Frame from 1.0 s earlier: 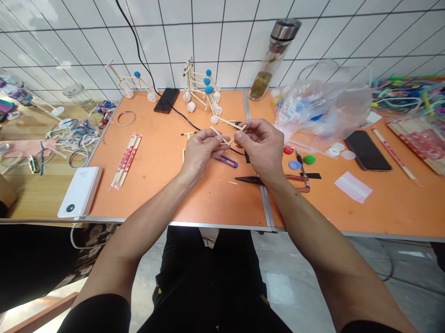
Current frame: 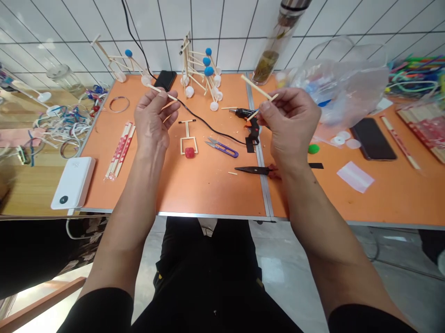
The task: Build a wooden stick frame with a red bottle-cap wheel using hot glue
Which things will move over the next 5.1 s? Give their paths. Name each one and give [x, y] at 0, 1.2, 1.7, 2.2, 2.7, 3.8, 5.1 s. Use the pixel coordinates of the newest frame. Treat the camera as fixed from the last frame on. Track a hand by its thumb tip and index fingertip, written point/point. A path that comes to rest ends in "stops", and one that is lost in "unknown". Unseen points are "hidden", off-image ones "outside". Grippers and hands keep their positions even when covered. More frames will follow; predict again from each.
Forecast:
T-shaped joined wooden sticks: [265, 94] [271, 75] [232, 104] [226, 109] stops
short wooden stick: [163, 93] [197, 109] [204, 115] [207, 118] stops
left hand: [168, 85]/[163, 91] [205, 107]/[196, 114] [211, 111]/[205, 120] [212, 112]/[207, 120] [210, 115]/[208, 120] [213, 115]/[210, 120] [215, 114]/[210, 119]
right hand: [258, 99]/[267, 100] [263, 78]/[272, 82] [226, 111]/[235, 108] [219, 115]/[230, 113] stops

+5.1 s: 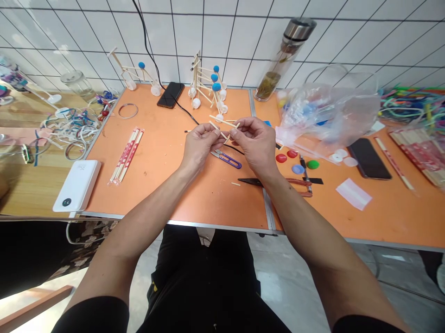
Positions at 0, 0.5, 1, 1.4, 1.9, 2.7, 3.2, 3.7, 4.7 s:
T-shaped joined wooden sticks: [232, 125] [231, 125] [232, 125] [232, 124] [254, 113] [239, 122] [235, 125] [231, 123] [229, 121]
short wooden stick: [218, 130] [218, 130] [218, 130] [218, 130] [228, 149] [229, 179] stops
left hand: [222, 128]/[217, 132] [221, 128]/[218, 132] [221, 128]/[217, 132] [220, 129]/[217, 133] [223, 154]/[225, 156] [230, 140]/[229, 139] [226, 140]/[227, 143] [226, 138]/[226, 142] [221, 136]/[221, 137]
right hand: [225, 129]/[234, 128] [225, 129]/[234, 128] [226, 129]/[235, 128] [226, 129]/[235, 127] [248, 117]/[256, 117] [233, 126]/[241, 125] [227, 129]/[237, 127] [225, 132]/[235, 128] [233, 121]/[235, 123]

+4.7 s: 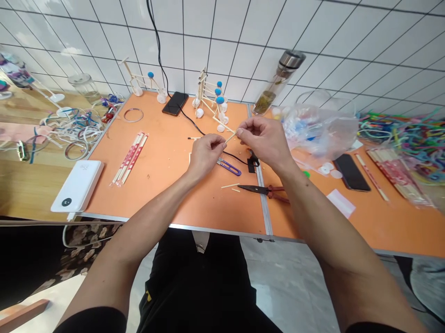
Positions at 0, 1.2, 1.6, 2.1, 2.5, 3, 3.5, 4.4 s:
T-shaped joined wooden sticks: [232, 131] [221, 106] [218, 105] [217, 108] [211, 102] stops
left hand: [224, 144]/[224, 145] [220, 140]/[222, 145] [211, 119]/[213, 119] [214, 118]/[218, 120] [212, 111]/[213, 115] [214, 106]/[213, 109] [214, 108]/[214, 110] [213, 111]/[214, 111]
right hand: [236, 131]/[238, 134] [226, 105]/[225, 106] [226, 107]/[225, 108] [225, 108]/[223, 110] [228, 112]/[230, 106] [247, 149]/[241, 153] stops

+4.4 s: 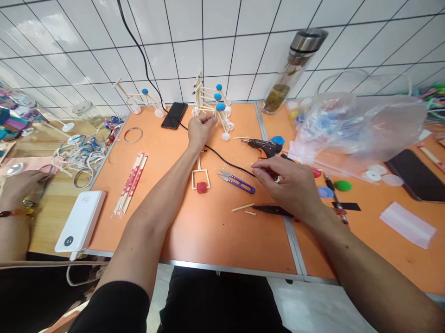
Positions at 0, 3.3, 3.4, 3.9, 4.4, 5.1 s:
T-shaped joined wooden sticks: [210, 112] hidden [211, 112] [220, 114] [251, 139] [253, 160]
right hand: [257, 168]/[251, 173] [257, 170]/[251, 173] [257, 170]/[251, 173] [254, 165]/[249, 164] [254, 159]/[252, 159] [264, 170]/[265, 178]

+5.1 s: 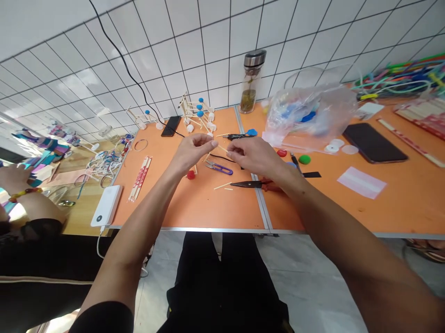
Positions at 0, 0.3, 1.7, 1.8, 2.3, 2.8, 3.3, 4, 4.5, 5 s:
T-shaped joined wooden sticks: [219, 145] [218, 156] [195, 159] [196, 158] [194, 159] [196, 160] [199, 163] [200, 165] stops
red-handled needle-nose pliers: [257, 184] [257, 184] [257, 184] [260, 185] [272, 159] [223, 141] [213, 150] [214, 151] [215, 152] [218, 152]
left hand: [221, 144]/[213, 143] [218, 156]/[216, 158] [197, 147]/[196, 150] [197, 147]/[196, 150] [196, 147]/[195, 150] [200, 147]/[199, 150] [203, 149]/[200, 153] [202, 149]/[200, 153] [204, 148]/[200, 154] [206, 148]/[201, 155]
right hand: [231, 152]/[233, 159] [227, 156]/[231, 164] [275, 182]/[273, 175] [272, 188]/[270, 182] [266, 175]/[269, 175] [220, 150]/[223, 156] [210, 160]/[215, 165] [213, 162]/[212, 159] [216, 162]/[211, 157] [218, 161]/[218, 162]

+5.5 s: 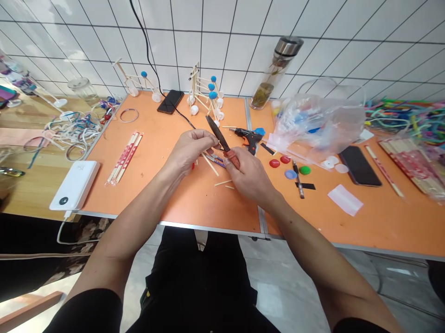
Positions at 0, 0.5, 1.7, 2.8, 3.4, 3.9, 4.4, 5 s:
T-shaped joined wooden sticks: [208, 162] [213, 160] [218, 162] [217, 161] [215, 163] [207, 160] [215, 172] [207, 173]
red-handled needle-nose pliers: [227, 148] [229, 146] [235, 146] [235, 147] [236, 150] [269, 183] [261, 186] [261, 186]
left hand: [222, 140]/[215, 147] [228, 143]/[221, 143] [235, 142]/[225, 145] [232, 140]/[222, 147] [232, 140]/[221, 148] [220, 142]/[214, 146] [234, 160]/[228, 163] [227, 160]/[221, 163]
right hand: [225, 159]/[226, 162] [234, 156]/[229, 145] [240, 155]/[232, 141] [234, 158]/[235, 159] [231, 157]/[238, 161] [265, 191]/[278, 193] [251, 168]/[244, 163] [230, 160]/[224, 165]

